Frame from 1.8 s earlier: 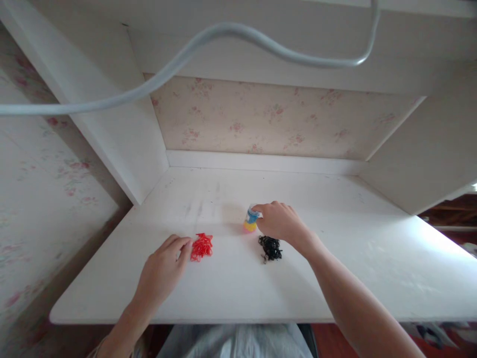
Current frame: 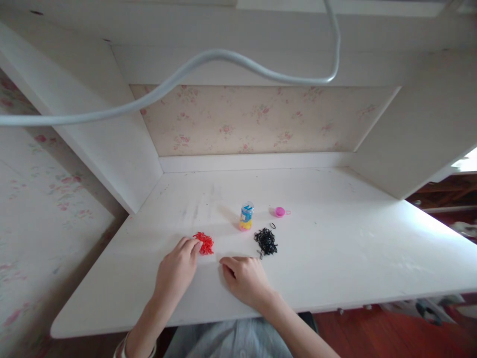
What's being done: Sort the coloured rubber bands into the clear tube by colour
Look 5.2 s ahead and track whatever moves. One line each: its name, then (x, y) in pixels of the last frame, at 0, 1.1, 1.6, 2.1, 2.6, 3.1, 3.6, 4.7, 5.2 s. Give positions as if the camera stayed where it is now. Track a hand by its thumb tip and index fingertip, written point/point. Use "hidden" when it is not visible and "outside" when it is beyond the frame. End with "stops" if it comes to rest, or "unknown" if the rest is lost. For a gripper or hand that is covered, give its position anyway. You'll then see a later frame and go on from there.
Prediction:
clear tube with coloured bands: (246, 217) (246, 217) (246, 217) (246, 217) (246, 217) (246, 217) (246, 217) (234, 220) (235, 222)
red rubber band: (200, 242) (243, 202) hidden hidden hidden hidden hidden hidden hidden
red rubber band: hidden hidden hidden (211, 251) (218, 244) (253, 216) (248, 206) hidden hidden
left hand: (199, 245)/(201, 244) (239, 205)/(243, 203) (198, 252)/(202, 247) (198, 259)/(200, 255) (202, 255)/(203, 250) (200, 253)/(200, 252) (199, 253)/(200, 251) (230, 212)/(233, 211) (222, 216)/(229, 212)
right hand: (228, 266)/(222, 268) (226, 268)/(223, 271) (214, 255)/(213, 256) (215, 253)/(215, 258) (225, 242)/(220, 247) (257, 219)/(253, 221) (254, 204)/(249, 206) (231, 227)/(236, 208) (231, 229)/(236, 209)

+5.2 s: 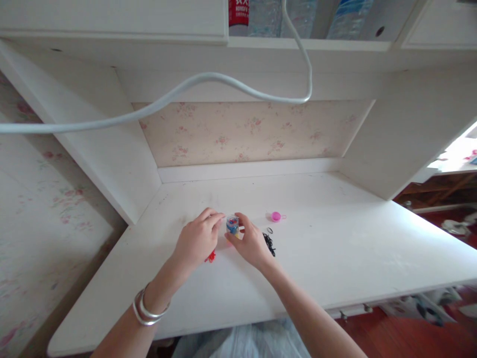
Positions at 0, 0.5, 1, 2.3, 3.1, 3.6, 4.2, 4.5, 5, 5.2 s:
red rubber band: hidden hidden (211, 255) (234, 225) hidden hidden hidden hidden hidden hidden
red rubber band: hidden hidden hidden hidden (195, 255) (227, 220) hidden hidden hidden hidden
left hand: (220, 221)/(227, 218) (196, 259)/(200, 256) (203, 264)/(204, 261) (191, 258)/(194, 255) (193, 258)/(196, 254) (225, 224)/(223, 221) (212, 226)/(211, 223) (196, 255)/(198, 251) (197, 263)/(198, 259) (195, 262)/(198, 259)
right hand: (229, 234)/(233, 215) (227, 260)/(225, 256) (214, 258)/(213, 262) (241, 229)/(236, 231) (242, 223)/(238, 227) (244, 266)/(239, 273) (240, 267)/(235, 275) (216, 270)/(214, 269) (210, 262)/(209, 265) (216, 254)/(213, 258)

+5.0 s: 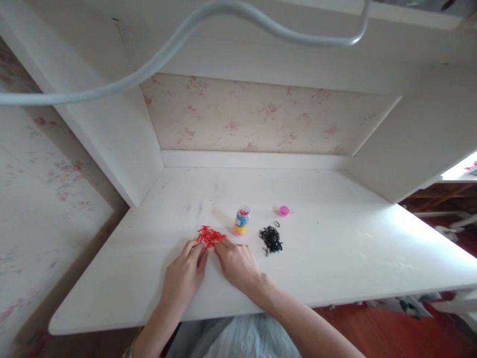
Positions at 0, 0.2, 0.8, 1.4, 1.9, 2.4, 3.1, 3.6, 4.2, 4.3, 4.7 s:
red rubber band: (215, 246) (222, 246) (243, 210) hidden hidden hidden hidden hidden hidden hidden hidden
red rubber band: hidden hidden hidden hidden (205, 242) (217, 226) (247, 210) hidden hidden hidden hidden
left hand: (205, 251)/(205, 248) (203, 251)/(205, 247) (203, 251)/(204, 247) (202, 249)/(203, 247) (202, 245)/(205, 244) (214, 230)/(214, 229) (245, 208)/(245, 210) (217, 228)/(217, 228) (211, 253)/(211, 249) stops
right hand: (219, 252)/(217, 254) (228, 245)/(224, 248) (249, 209)/(244, 215) (258, 215)/(254, 220) (251, 254)/(246, 261) (252, 260)/(246, 264) (255, 259)/(248, 263) (254, 257)/(247, 261) (262, 225)/(245, 211) (261, 224)/(245, 211) (259, 222)/(243, 215)

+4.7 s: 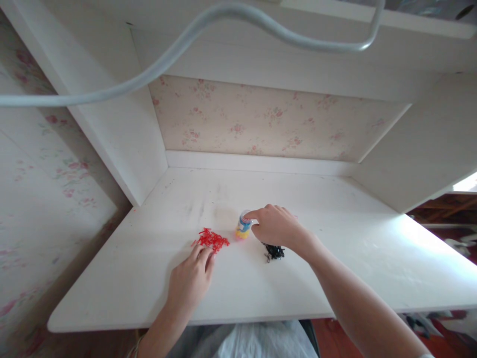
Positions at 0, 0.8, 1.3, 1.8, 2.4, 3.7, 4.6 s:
red rubber band: hidden hidden hidden hidden (221, 233) (232, 235) (254, 207)
left hand: (211, 256)/(212, 253) (209, 249)/(210, 248) (215, 256)/(215, 255) (212, 252)/(214, 252) (218, 236)/(221, 233) (227, 235)/(229, 234) (215, 253)/(218, 251)
right hand: (262, 227)/(245, 219) (268, 233)/(253, 230) (240, 272)/(233, 275) (224, 258)/(225, 263) (226, 256)/(224, 258) (233, 241)/(225, 245) (258, 214)/(254, 217)

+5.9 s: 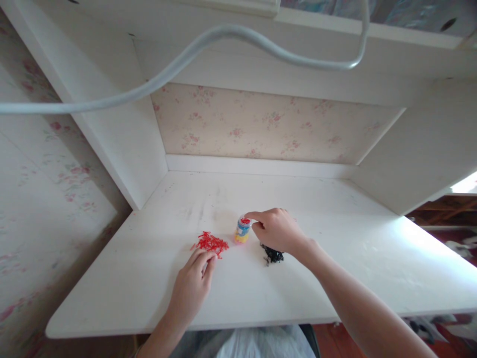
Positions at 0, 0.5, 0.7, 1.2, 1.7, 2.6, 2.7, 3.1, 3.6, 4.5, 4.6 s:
red rubber band: hidden (236, 222) (246, 214) hidden hidden hidden hidden hidden hidden hidden hidden
red rubber band: hidden hidden hidden hidden (221, 256) (226, 255) (228, 252) (245, 217) hidden hidden hidden
red rubber band: hidden hidden hidden hidden hidden hidden hidden hidden hidden (236, 235) (249, 220)
left hand: (214, 259)/(217, 258) (236, 223)/(239, 224) (242, 216)/(243, 216) (236, 219)/(237, 217) (210, 253)/(213, 251) (217, 263)/(219, 258) (218, 263)/(219, 261) (214, 261)/(216, 261) (212, 258)/(211, 258) (235, 235)/(235, 237) (246, 221)/(245, 224)
right hand: (261, 223)/(247, 220) (270, 232)/(256, 230) (275, 239)/(262, 239) (276, 242)/(263, 241) (229, 264)/(230, 268) (232, 254)/(239, 263) (235, 251)/(240, 260) (252, 217)/(249, 221) (260, 226)/(251, 225) (257, 269)/(246, 270) (258, 270)/(247, 270)

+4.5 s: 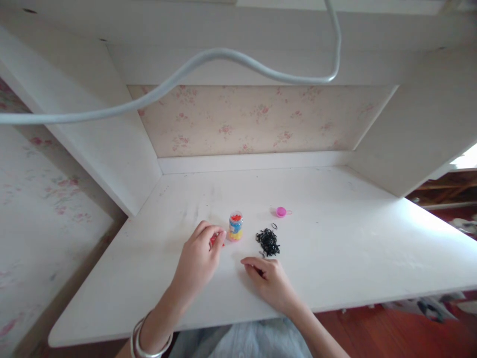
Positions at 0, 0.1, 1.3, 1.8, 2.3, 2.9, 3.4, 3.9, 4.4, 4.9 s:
red rubber band: (225, 233) (236, 217) hidden hidden hidden hidden hidden hidden hidden hidden
red rubber band: hidden hidden hidden hidden (208, 248) (235, 215) hidden hidden hidden hidden
red rubber band: hidden hidden hidden hidden hidden hidden hidden hidden (220, 226) (241, 214)
left hand: (223, 233)/(225, 235) (232, 218)/(233, 221) (195, 253)/(198, 251) (192, 253)/(194, 251) (187, 252)/(189, 249) (186, 252)/(188, 250) (186, 252)/(188, 250) (188, 243)/(189, 243) (218, 230)/(220, 228) (235, 220)/(238, 214)
right hand: (250, 265)/(240, 266) (251, 265)/(241, 266) (224, 258)/(226, 257) (213, 250)/(216, 256) (212, 250)/(215, 257) (241, 218)/(239, 221) (244, 215)/(243, 223) (251, 239)/(249, 250) (253, 258)/(246, 266) (253, 260)/(246, 266)

